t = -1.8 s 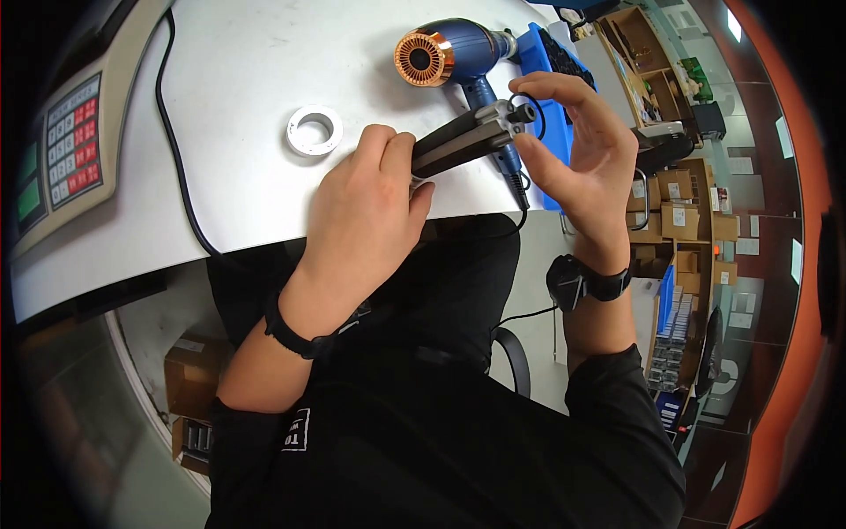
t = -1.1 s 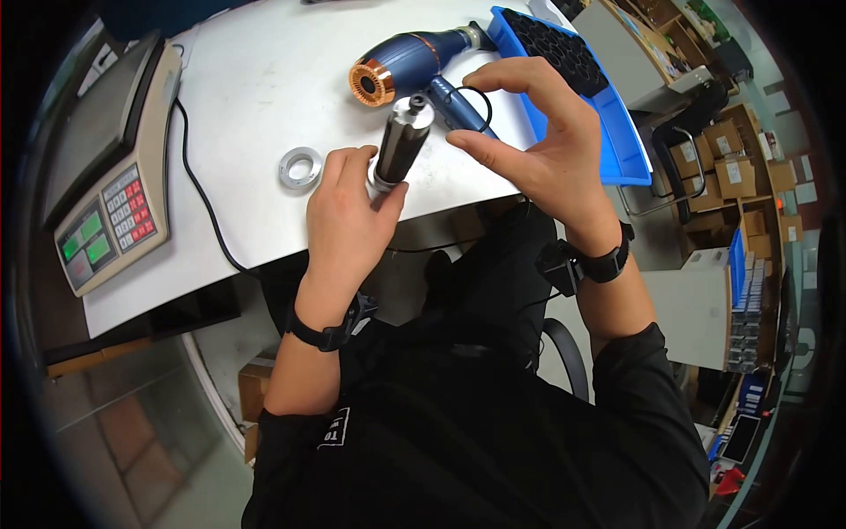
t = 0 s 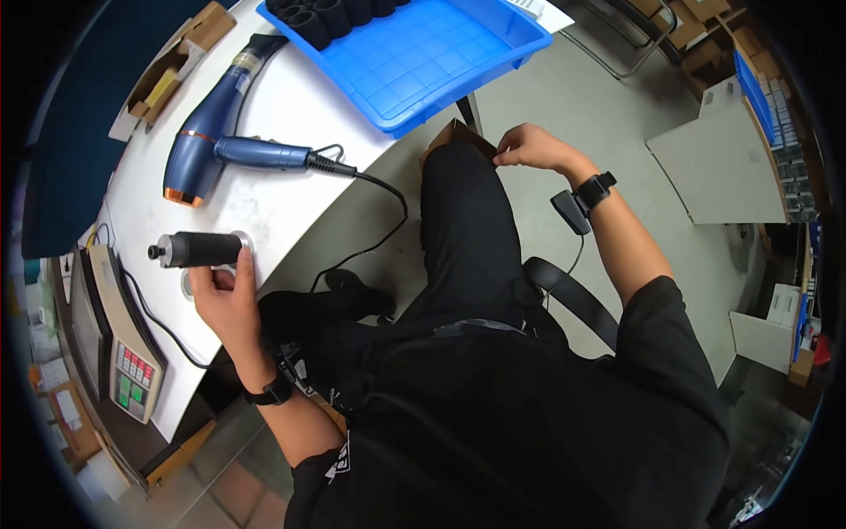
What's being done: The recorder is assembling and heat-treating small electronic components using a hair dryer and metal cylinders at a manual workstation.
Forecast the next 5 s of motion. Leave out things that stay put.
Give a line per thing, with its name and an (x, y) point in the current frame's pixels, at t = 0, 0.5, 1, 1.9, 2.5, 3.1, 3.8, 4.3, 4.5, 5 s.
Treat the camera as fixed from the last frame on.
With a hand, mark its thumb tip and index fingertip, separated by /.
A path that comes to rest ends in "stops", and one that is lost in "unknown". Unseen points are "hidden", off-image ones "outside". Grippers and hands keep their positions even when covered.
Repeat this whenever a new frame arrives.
metal cylinder with black wrap: (202, 250) (207, 242) (219, 229) (223, 229) (219, 236) (216, 244) (215, 251) stops
left hand: (243, 251)/(220, 241) (251, 246)/(227, 241) (257, 238)/(236, 244) (261, 234)/(243, 244) (257, 238)/(232, 245) (256, 240)/(232, 243) (254, 244)/(213, 233) (256, 246)/(218, 237) (256, 244)/(220, 235) (256, 245)/(226, 236)
right hand: (494, 153)/(499, 146) (502, 106)/(509, 121) outside/(738, 436) unknown

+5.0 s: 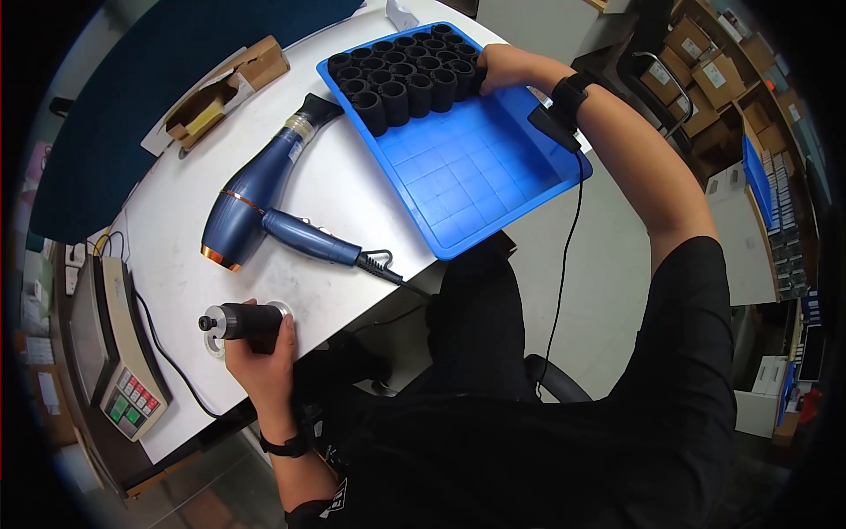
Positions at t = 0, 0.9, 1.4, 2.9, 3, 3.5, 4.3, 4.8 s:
black ribbed sleeve segment: (480, 71) (511, 99) (510, 95) (523, 69) (522, 72) (367, 309) (325, 384) (336, 377)
black ribbed sleeve segment: (476, 85) (502, 115) stops
left hand: (285, 319)/(255, 302) (288, 317)/(253, 298) (289, 315)/(261, 308) (289, 316)/(263, 311) (290, 316)/(262, 309) (316, 381)/(287, 371) (337, 400)/(311, 394) (323, 394)/(312, 367)
right hand: (485, 92)/(481, 80) (515, 122)/(513, 110) (527, 109)/(523, 96) (529, 96)/(513, 62) (525, 106)/(507, 72) (369, 345)/(345, 295) (328, 407)/(310, 371) (345, 399)/(330, 362)

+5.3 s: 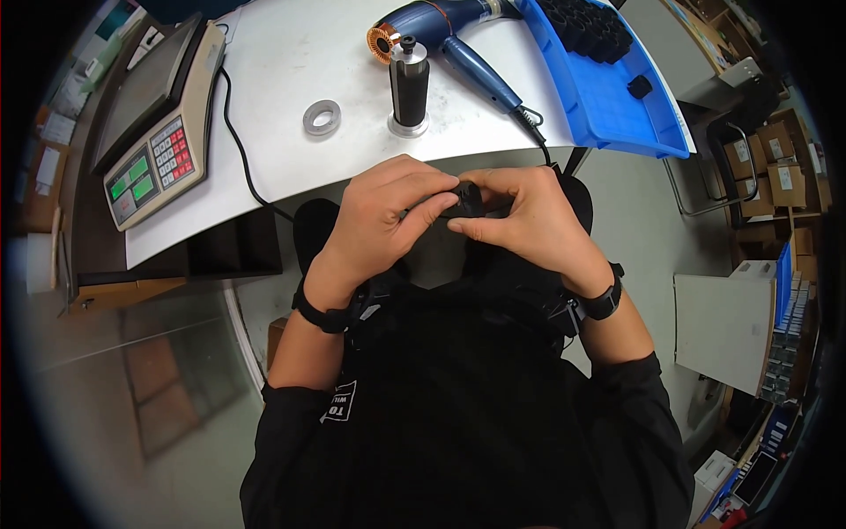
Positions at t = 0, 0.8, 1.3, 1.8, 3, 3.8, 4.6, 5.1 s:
black ribbed sleeve segment: (464, 201) (469, 205) (468, 208) (468, 213) (478, 201) (463, 214) (465, 207) (444, 206)
left hand: (449, 201)/(450, 183) (459, 205)/(457, 192) (461, 210)/(460, 191) (457, 210)/(461, 195) (479, 215)/(493, 181) (473, 223)/(481, 186) (473, 218)/(482, 181) (450, 213)/(462, 173)
right hand: (462, 227)/(462, 188) (464, 231)/(459, 196) (462, 237)/(456, 203) (464, 241)/(461, 198) (469, 217)/(454, 197) (465, 221)/(450, 205) (471, 219)/(458, 202) (445, 215)/(433, 198)

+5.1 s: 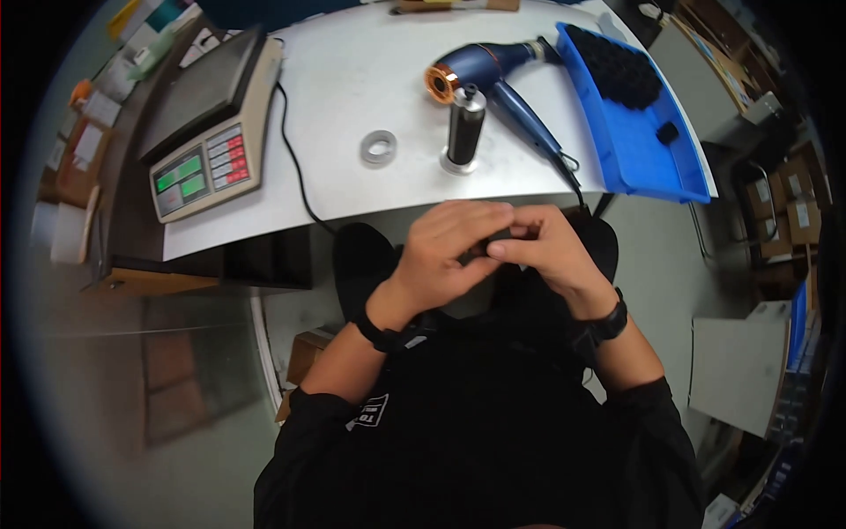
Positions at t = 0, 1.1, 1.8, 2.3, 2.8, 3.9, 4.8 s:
black ribbed sleeve segment: (492, 242) (505, 229) (504, 241) (506, 249) stops
left hand: (496, 250)/(511, 214) (493, 255)/(497, 208) (492, 263)/(501, 216) (496, 272)/(501, 223) (497, 274)/(501, 227) stops
right hand: (492, 251)/(482, 234) (499, 251)/(486, 215) (499, 268)/(486, 219) (500, 279)/(488, 231) (501, 278)/(489, 239) (505, 274)/(492, 239) (504, 281)/(493, 239)

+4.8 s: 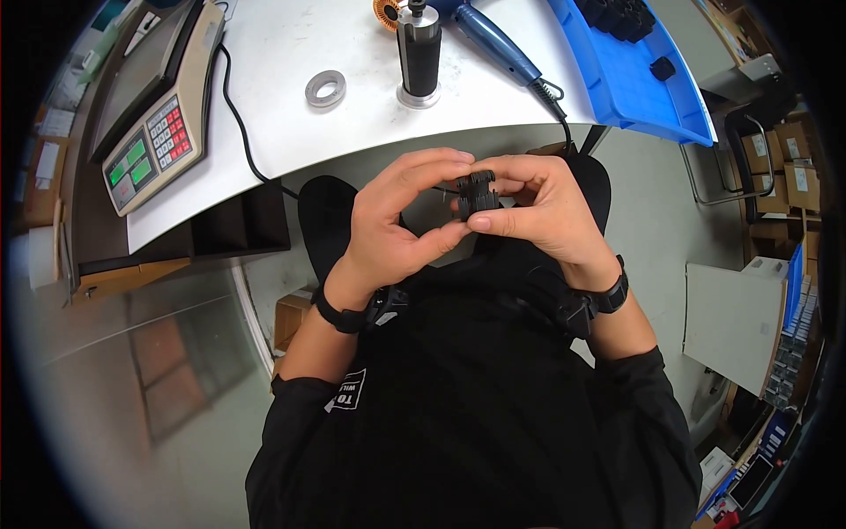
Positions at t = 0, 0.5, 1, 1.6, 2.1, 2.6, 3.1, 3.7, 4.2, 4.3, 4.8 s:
metal cylinder with black wrap: (419, 56) (419, 56) (419, 56) (419, 56) (419, 56) (419, 56) (441, 52) stops
black ribbed sleeve segment: (477, 193) (479, 194) (482, 191) (488, 188) (481, 183) (522, 109) outside (442, 7) (454, 12) (440, 10) (435, 9)
left hand: (465, 221)/(465, 168) (467, 225)/(468, 166) (470, 222)/(470, 164) (479, 215)/(478, 157) (470, 208)/(472, 154) (429, 128)/(398, 71) (453, 76)/(424, 41) stops
right hand: (474, 228)/(458, 178) (478, 228)/(459, 177) (479, 226)/(461, 174) (482, 221)/(464, 170) (475, 219)/(454, 161) (504, 145)/(493, 96) (489, 10)/outside (447, 35)/(431, 4) (470, 32)/(443, 6) (449, 34)/(420, 7) (450, 35)/(453, 12)

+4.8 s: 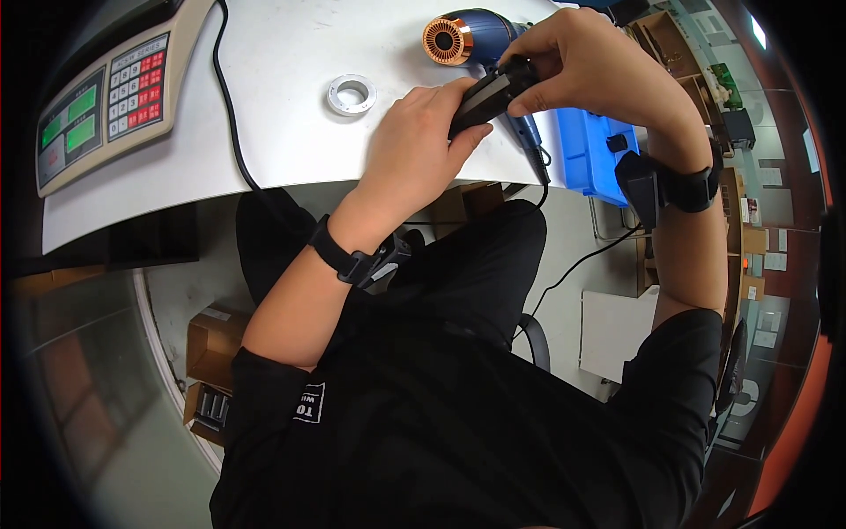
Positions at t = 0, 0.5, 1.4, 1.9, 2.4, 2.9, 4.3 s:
black ribbed sleeve segment: (520, 73) (515, 76) (518, 71) (520, 68) (558, 47) (620, 171) (590, 217)
left hand: (489, 127)/(473, 86) (482, 128)/(469, 89) (482, 125)/(467, 86) (482, 126)/(470, 88) (481, 129)/(469, 89) (459, 140)/(437, 105) unknown
right hand: (530, 106)/(527, 80) (515, 110)/(497, 67) (521, 113)/(495, 59) (528, 97)/(500, 49) (574, 74)/(551, 28) (616, 186)/(610, 153) (589, 224)/(586, 205)

